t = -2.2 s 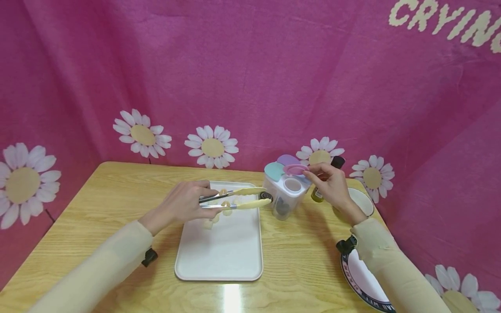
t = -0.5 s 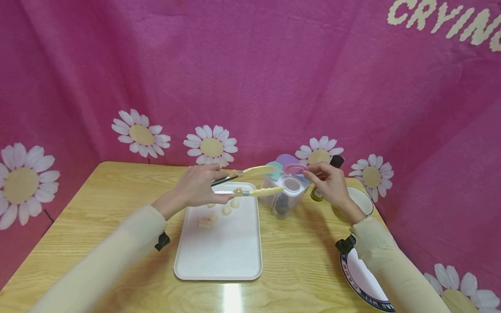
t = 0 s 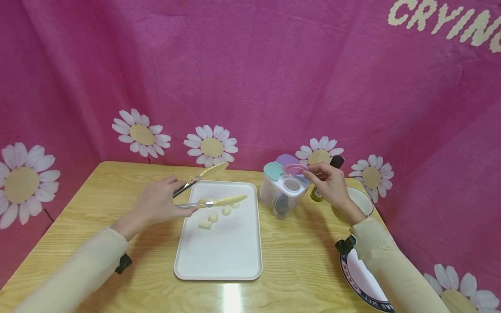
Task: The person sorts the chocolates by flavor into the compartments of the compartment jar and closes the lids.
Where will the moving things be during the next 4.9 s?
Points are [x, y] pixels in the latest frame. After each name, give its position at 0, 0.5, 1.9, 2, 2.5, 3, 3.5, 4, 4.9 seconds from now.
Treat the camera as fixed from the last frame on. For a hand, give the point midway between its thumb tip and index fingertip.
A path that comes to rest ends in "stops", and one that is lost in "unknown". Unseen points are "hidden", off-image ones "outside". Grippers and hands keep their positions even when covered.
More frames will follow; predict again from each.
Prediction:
yellow-tipped metal tongs: [202, 192] [155, 192] [142, 207] stops
left hand: [198, 195] [155, 197] [147, 201] [154, 193] [224, 176] [276, 176] [290, 169] [293, 173] [290, 187]
right hand: [305, 172] [305, 172] [305, 171] [305, 171] [305, 172] [305, 173] [306, 172] [305, 175] [297, 189]

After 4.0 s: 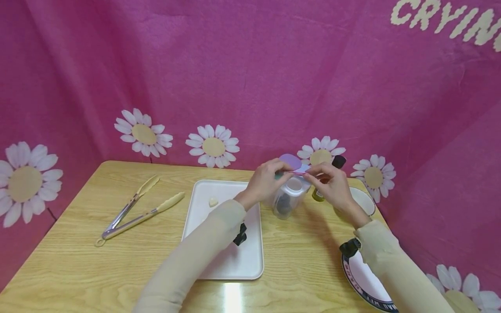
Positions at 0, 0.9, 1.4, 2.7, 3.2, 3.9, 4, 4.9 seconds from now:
left hand: [295, 173] [292, 187] [291, 189] [299, 190] [290, 188] stops
right hand: [306, 174] [299, 189] [300, 191] [303, 171] [307, 179] [308, 181] [308, 182] [303, 188]

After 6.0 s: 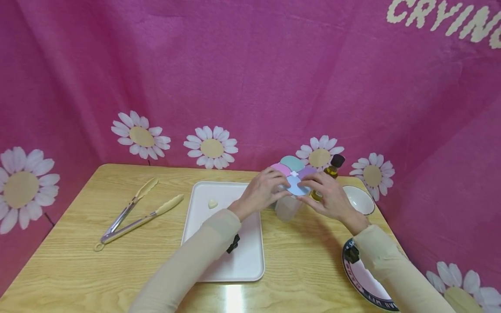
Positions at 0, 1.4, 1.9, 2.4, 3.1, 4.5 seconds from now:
yellow-tipped metal tongs: [141, 211] [141, 211] [141, 211] [141, 211] [141, 211] [147, 200]
left hand: [292, 190] [290, 171] [256, 172] [192, 182] [144, 205] [148, 203]
right hand: [300, 190] [309, 172] stops

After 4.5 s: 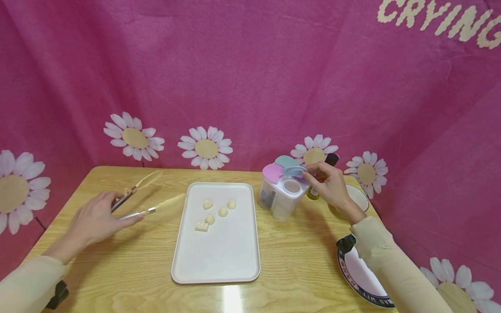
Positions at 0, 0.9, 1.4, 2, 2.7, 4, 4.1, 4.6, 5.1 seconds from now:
yellow-tipped metal tongs: [141, 202] [158, 233] [164, 237] [170, 237] [183, 226] [250, 187] [253, 187] [258, 185] [232, 192]
rectangular white chocolate: [201, 227] [201, 227] [201, 227] [206, 231] [222, 219] [288, 181] [290, 182] [282, 208] [282, 208]
left hand: [141, 204] [156, 234] [162, 237] [165, 240] [176, 230] [242, 192] [244, 191] [248, 189] [225, 196]

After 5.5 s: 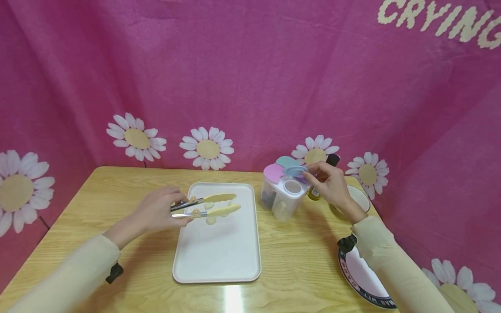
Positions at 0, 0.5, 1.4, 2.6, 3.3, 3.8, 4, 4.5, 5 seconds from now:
yellow-tipped metal tongs: [202, 207] [182, 221] [182, 225] [247, 188] [262, 184] [248, 183] [233, 181] [199, 191] [189, 202]
round white chocolate: [211, 220] [211, 220] [212, 219] [281, 184] [293, 181] [282, 206] hidden hidden hidden
left hand: [195, 211] [177, 224] [179, 227] [239, 192] [253, 187] [240, 186] [225, 185] [194, 193] [184, 204]

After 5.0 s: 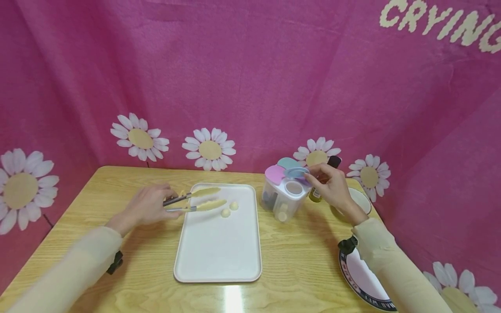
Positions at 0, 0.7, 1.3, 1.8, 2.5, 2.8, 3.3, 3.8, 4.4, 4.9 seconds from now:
yellow-tipped metal tongs: [191, 202] [184, 209] [184, 209] [202, 201] [243, 187] [253, 187] [263, 186] [264, 186] [234, 193] [206, 208]
heart-shaped white chocolate: [211, 205] [211, 205] [211, 204] [230, 193] [276, 182] [288, 182] [294, 183] [290, 204] hidden hidden
left hand: [186, 204] [180, 212] [180, 214] [198, 205] [235, 193] [246, 191] [253, 190] [255, 189] [227, 196] [201, 209]

